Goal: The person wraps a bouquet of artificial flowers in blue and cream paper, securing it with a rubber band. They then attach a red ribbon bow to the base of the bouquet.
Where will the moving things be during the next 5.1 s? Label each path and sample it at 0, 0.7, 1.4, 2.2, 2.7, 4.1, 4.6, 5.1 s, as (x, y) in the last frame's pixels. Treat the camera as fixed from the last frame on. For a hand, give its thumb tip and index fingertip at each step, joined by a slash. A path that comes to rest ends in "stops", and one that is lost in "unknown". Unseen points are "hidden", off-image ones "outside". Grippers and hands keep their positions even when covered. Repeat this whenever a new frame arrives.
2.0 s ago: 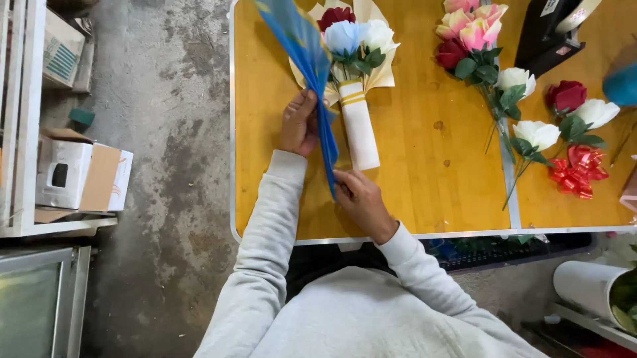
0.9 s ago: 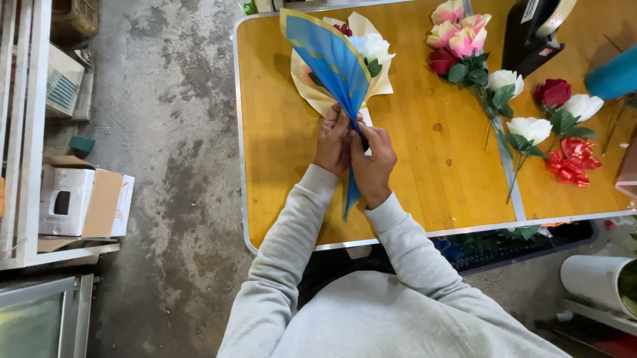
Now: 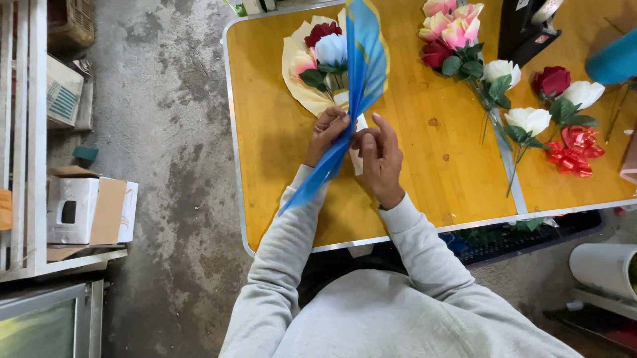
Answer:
blue wrapping paper with gold edge: (362, 85) (371, 89) (353, 59) (361, 66) (356, 66) (356, 63) (358, 62) (364, 64)
left hand: (349, 118)/(346, 114) (357, 128)/(358, 120) (343, 116)/(348, 115) (347, 113)/(346, 102) (344, 116)/(347, 105) (351, 118)/(356, 121) (353, 117)/(358, 120) (358, 119)/(363, 122)
right hand: (369, 138)/(372, 116) (364, 120)/(366, 117) (349, 121)/(355, 117) (358, 121)/(365, 114) (355, 122)/(363, 114) (357, 120)/(359, 116) (357, 122)/(360, 119) (365, 123)/(373, 129)

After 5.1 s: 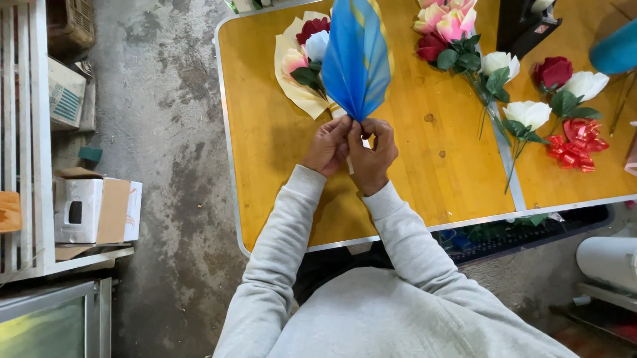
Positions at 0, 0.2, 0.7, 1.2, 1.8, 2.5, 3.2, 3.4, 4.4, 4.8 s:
blue wrapping paper with gold edge: (355, 62) (344, 65) (318, 71) (292, 64) (297, 77) (299, 80) (301, 76) (297, 76) (297, 73) (297, 65)
flower bouquet in cream paper: (318, 74) (318, 74) (318, 74) (339, 36) (352, 31) (346, 39) (349, 36) (348, 34) (343, 36) (339, 25)
left hand: (351, 118)/(356, 121) (347, 120)/(348, 121) (333, 122)/(326, 126) (323, 111)/(316, 116) (337, 115)/(330, 120) (340, 113)/(336, 107) (336, 113)/(333, 106) (334, 114)/(331, 105) (340, 108)/(351, 109) (344, 97)/(358, 97)
right hand: (358, 123)/(365, 129) (355, 125)/(363, 136) (342, 126)/(352, 129) (343, 104)/(375, 80) (354, 112)/(368, 89) (355, 112)/(367, 86) (337, 115)/(367, 86) (338, 116)/(367, 86) (335, 118)/(367, 90) (329, 119)/(362, 89)

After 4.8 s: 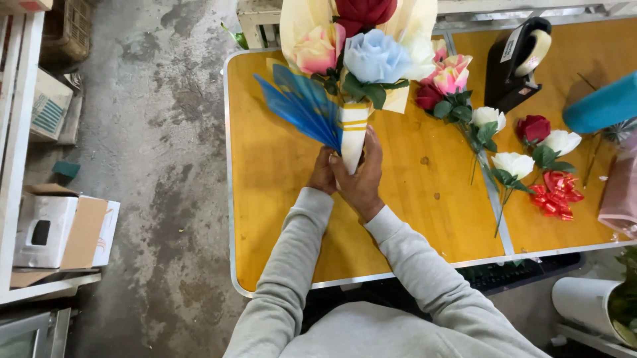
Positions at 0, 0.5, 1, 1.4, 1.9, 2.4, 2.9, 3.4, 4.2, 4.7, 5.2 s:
blue wrapping paper with gold edge: (304, 104) (304, 103) (307, 100) (311, 101) (310, 103) (310, 102) (310, 102) (314, 95) (308, 92) (309, 97) (309, 91)
left hand: (346, 136)/(359, 138) (344, 139)/(355, 132) (343, 133)/(340, 131) (342, 134)/(340, 142) (346, 137)/(343, 143) (347, 131)/(344, 135) (344, 136)/(340, 136) (343, 135)/(344, 138) (341, 131)/(341, 142) stops
right hand: (332, 157)/(366, 132) (337, 148)/(366, 129) (345, 141)/(371, 126) (348, 141)/(372, 127) (351, 138)/(374, 126) (351, 136)/(375, 124) (347, 137)/(373, 122) (348, 137)/(373, 124) (353, 134)/(370, 127) (352, 136)/(369, 126) (356, 135)/(370, 120)

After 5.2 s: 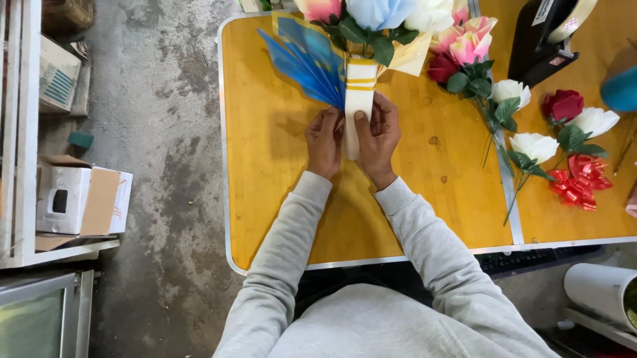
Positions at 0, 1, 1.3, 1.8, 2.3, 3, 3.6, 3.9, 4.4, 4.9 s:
blue wrapping paper with gold edge: (307, 62) (293, 81) (284, 83) (286, 87) (268, 83) (272, 82) (273, 83) stops
flower bouquet in cream paper: (364, 42) (353, 48) (348, 55) (353, 56) (323, 51) (327, 49) (330, 51) (334, 53) (342, 59) (342, 56)
left hand: (335, 107)/(338, 122) (344, 121)/(351, 115) (338, 120)/(351, 112) (330, 125)/(352, 115) (312, 124)/(348, 107) (316, 125)/(352, 107) (317, 125)/(353, 107) (320, 126)/(356, 110) stops
right hand: (357, 112)/(374, 95) (354, 121)/(371, 102) (349, 125)/(364, 107) (400, 99)/(395, 85) (381, 64)/(395, 17) (376, 49)/(399, 51) (375, 49)/(394, 44) (379, 45)/(387, 28) (385, 53)/(396, 28) (384, 54)/(391, 31)

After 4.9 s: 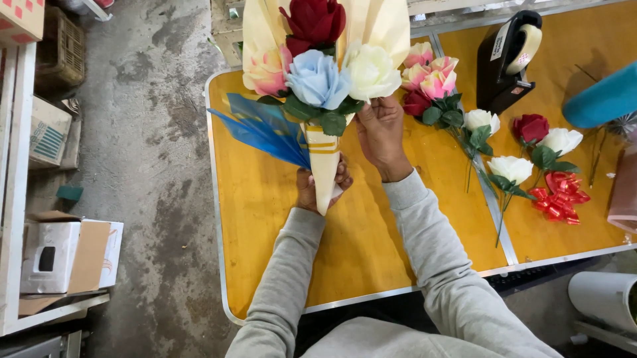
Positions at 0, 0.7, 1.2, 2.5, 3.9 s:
blue wrapping paper with gold edge: (263, 129) (264, 129) (265, 129) (266, 132) (249, 121)
flower bouquet in cream paper: (322, 104) (324, 103) (328, 103) (328, 103) (304, 92)
left hand: (307, 169)/(343, 153) (308, 170)/(342, 151) (311, 170)/(341, 160) (311, 171)/(340, 153) (296, 165)/(325, 145)
right hand: (360, 102)/(364, 81) (355, 108)/(361, 86) (363, 99)/(367, 87) (360, 102)/(368, 97) (356, 105)/(353, 98)

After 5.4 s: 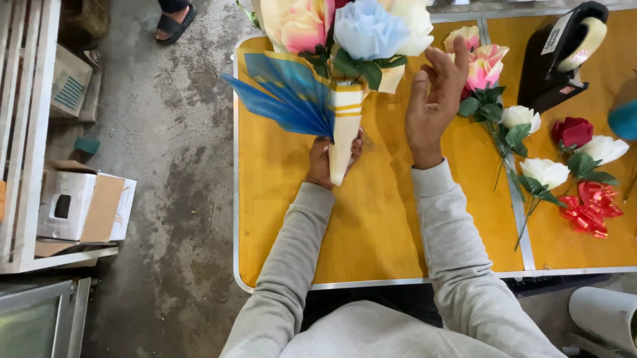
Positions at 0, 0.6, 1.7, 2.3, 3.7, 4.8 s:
blue wrapping paper with gold edge: (283, 94) (321, 97) (318, 94) (321, 92) (288, 93) (285, 87)
flower bouquet in cream paper: (348, 62) (378, 70) (388, 70) (384, 70) (352, 61) (353, 61)
left hand: (328, 137)/(359, 127) (354, 139)/(353, 134) (352, 131)/(354, 142) (355, 134)/(352, 142) (329, 131)/(343, 124) (326, 126)/(346, 131)
right hand: (424, 74)/(431, 54) (345, 138)/(367, 124) (358, 138)/(361, 129) (354, 133)/(361, 125) (346, 152)/(348, 141) (349, 148)/(354, 135)

